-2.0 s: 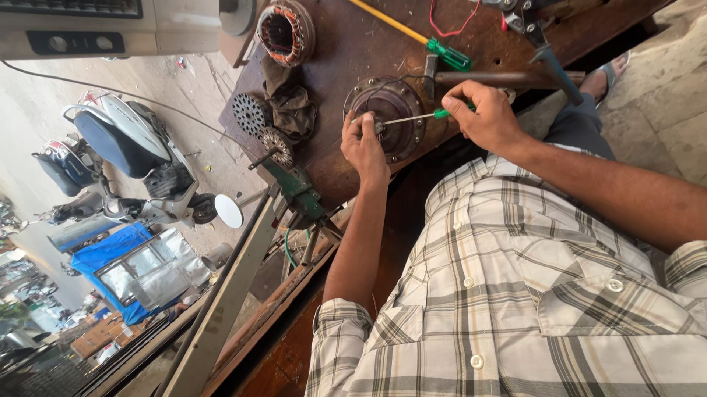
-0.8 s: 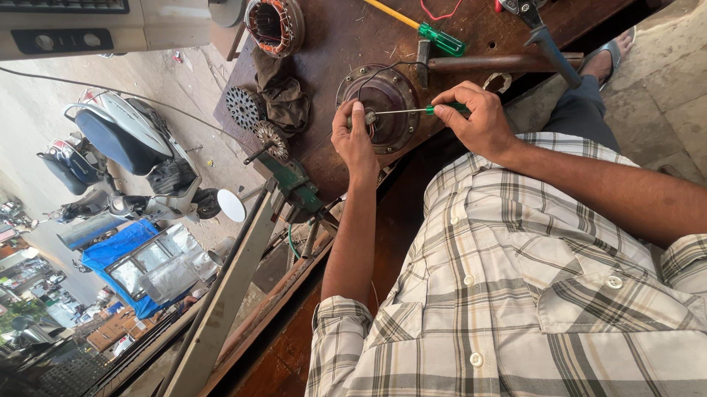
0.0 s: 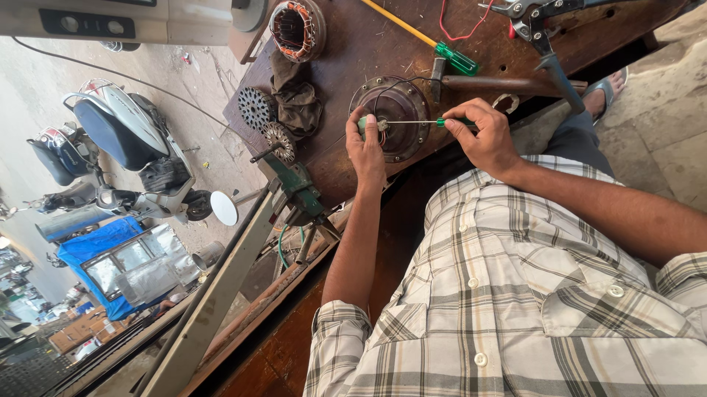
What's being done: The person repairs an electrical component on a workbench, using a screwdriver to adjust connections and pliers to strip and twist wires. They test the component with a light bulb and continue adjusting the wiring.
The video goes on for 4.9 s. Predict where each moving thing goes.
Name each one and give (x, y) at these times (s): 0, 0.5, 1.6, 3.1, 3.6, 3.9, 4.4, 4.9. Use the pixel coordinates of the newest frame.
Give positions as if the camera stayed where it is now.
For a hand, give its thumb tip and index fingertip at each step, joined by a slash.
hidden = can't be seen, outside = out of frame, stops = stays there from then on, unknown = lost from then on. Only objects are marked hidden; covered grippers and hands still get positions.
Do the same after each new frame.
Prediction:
small green-handled screwdriver: (432, 122) (429, 119) (472, 96) (452, 113) (452, 113) (451, 116) (492, 26) (492, 31)
thin black wire: (404, 79) (404, 79) (404, 79) (404, 79) (404, 79) (404, 79) (404, 79) (412, 94)
left hand: (370, 117)/(364, 107) (372, 121)/(369, 110) (387, 121)/(383, 113) (384, 120)/(383, 109) (385, 119)/(383, 108) (384, 118)/(383, 107) (390, 119)/(389, 106) (388, 122)/(381, 107)
right hand: (447, 123)/(446, 117) (447, 124)/(447, 104) (471, 97)/(485, 75) (467, 98)/(465, 86) (467, 101)/(463, 99) (463, 105)/(465, 90) (493, 46)/(490, 36) (437, 89)/(438, 78)

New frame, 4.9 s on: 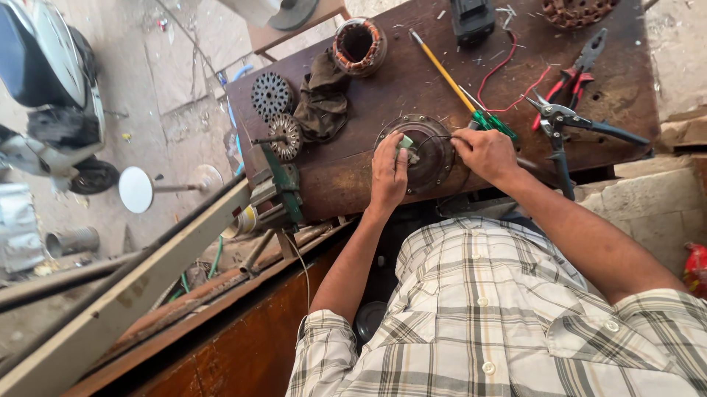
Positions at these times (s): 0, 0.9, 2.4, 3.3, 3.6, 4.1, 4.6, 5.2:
red wire: (484, 90) (484, 90) (502, 168) (418, 242) (409, 237) (433, 218) (458, 199) (410, 206)
thin black wire: (436, 137) (429, 72) (434, 91) stops
left hand: (403, 150)/(400, 134) (400, 147)/(395, 131) (451, 126)/(459, 109) (312, 236)/(313, 232) (389, 230)/(391, 219) (436, 234)/(437, 222) (439, 227)/(444, 214) (401, 193)/(410, 192)
right hand: (452, 140)/(454, 132) (458, 93)/(460, 73) (543, 199)/(535, 194) (434, 233)/(428, 222) (422, 233)/(404, 228) (450, 215)/(439, 201) (466, 190)/(469, 200) (545, 118)/(536, 138)

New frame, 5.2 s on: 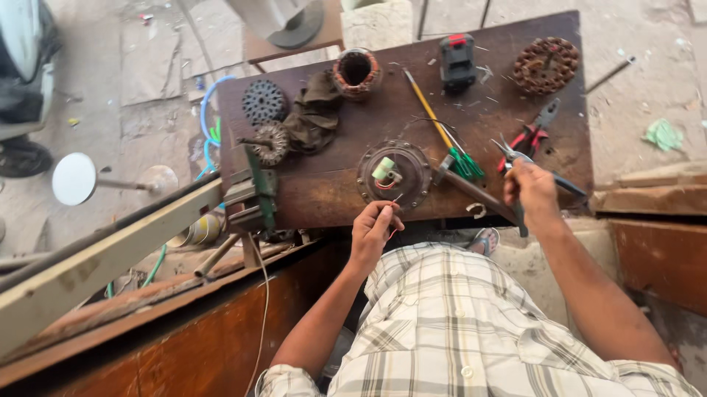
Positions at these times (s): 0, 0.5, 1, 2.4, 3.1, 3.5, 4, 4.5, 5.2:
red wire: (394, 221) (412, 233) (423, 220) (483, 175) (476, 182) (437, 228) (428, 241) (458, 242) hidden
grey-handled snips: (521, 165) (521, 165) (511, 192) (499, 224) (507, 220) (506, 224) (491, 233) (501, 212) (516, 185)
left hand: (389, 207)/(398, 207) (417, 207)/(426, 201) (428, 197)/(435, 190) (479, 177)/(482, 175) (470, 185)/(473, 182) (469, 191)/(467, 194) (481, 213)/(462, 199) (481, 197)/(467, 200) (467, 210)/(482, 195)
right hand: (516, 159)/(507, 175) (493, 192)/(516, 160) (509, 220)/(524, 182) (502, 260)/(518, 217) (516, 256)/(528, 215) (517, 266)/(526, 222) (502, 274)/(504, 232) (491, 244)/(513, 206) (480, 218)/(486, 193)

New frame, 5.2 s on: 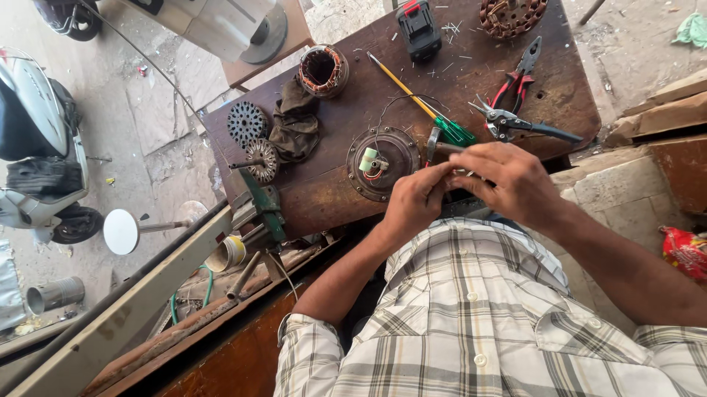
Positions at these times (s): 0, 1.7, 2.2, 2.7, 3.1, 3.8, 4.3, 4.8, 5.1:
left hand: (446, 180)/(456, 161) (484, 189)/(492, 167) (491, 220)/(512, 203) (473, 196)/(480, 166) (476, 191)/(481, 165) (471, 191)/(478, 172) (467, 196)/(479, 171) (466, 199)/(478, 173) (465, 204)/(476, 172)

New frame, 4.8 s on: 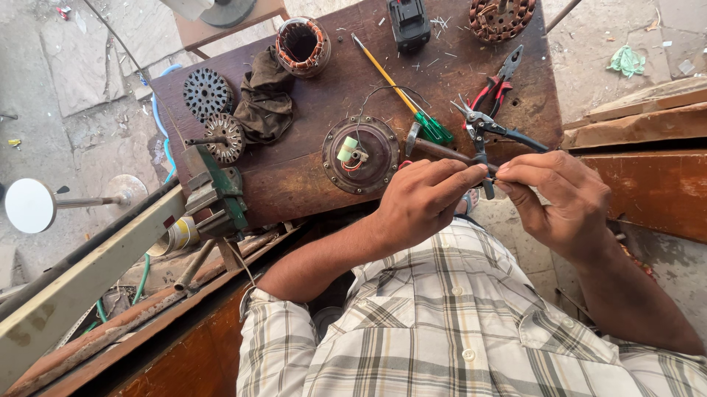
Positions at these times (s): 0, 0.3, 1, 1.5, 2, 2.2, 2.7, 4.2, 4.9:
red wire: (404, 163) (401, 162) (465, 164) (425, 173) hidden hidden hidden hidden hidden
left hand: (463, 194)/(486, 167) (462, 199)/(483, 165) (457, 163)/(459, 156) (429, 179)/(422, 170) (379, 174)/(354, 146) (374, 177)/(361, 144) (373, 174)/(362, 139) (367, 175)/(357, 138) (367, 175)/(357, 140)
right hand: (497, 180)/(506, 174) (495, 181)/(505, 175) (467, 167)/(470, 155) (440, 177)/(436, 166) (413, 162)/(402, 156) (407, 163)/(395, 156) (403, 162)/(394, 156) (398, 159)/(385, 156) (384, 165)/(380, 160)

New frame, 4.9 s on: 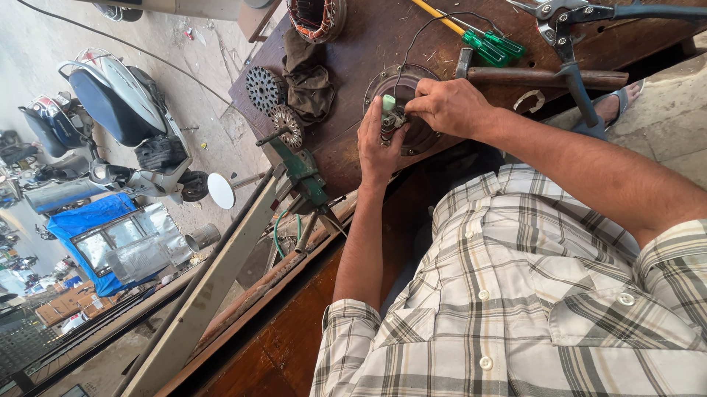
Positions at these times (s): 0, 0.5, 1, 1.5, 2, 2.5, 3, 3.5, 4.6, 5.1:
small green-handled screwdriver: (483, 33) (483, 33) (479, 33) (484, 35) (447, 106) (443, 107) (441, 101) (443, 94) outside outside
thin black wire: (428, 23) (428, 23) (428, 23) (428, 23) (428, 23) (428, 23) (428, 23) (428, 23) (440, 54) (425, 57)
left hand: (405, 129)/(378, 99) (432, 139)/(403, 118) (392, 118)/(367, 107) (391, 111)/(384, 111) (382, 107)/(376, 106) (381, 110)/(376, 109) (384, 110)/(378, 110) (386, 108)/(382, 106) (416, 118)/(428, 118) (408, 126)/(399, 116)
right hand: (412, 114)/(408, 111) (397, 117)/(393, 108) (506, 58)/(494, 20) (503, 52)/(505, 26) (471, 113)/(464, 99) (466, 114)/(459, 100) (462, 96)/(462, 78) (462, 88)/(463, 71) (425, 103)/(420, 92) (423, 120)/(416, 113)

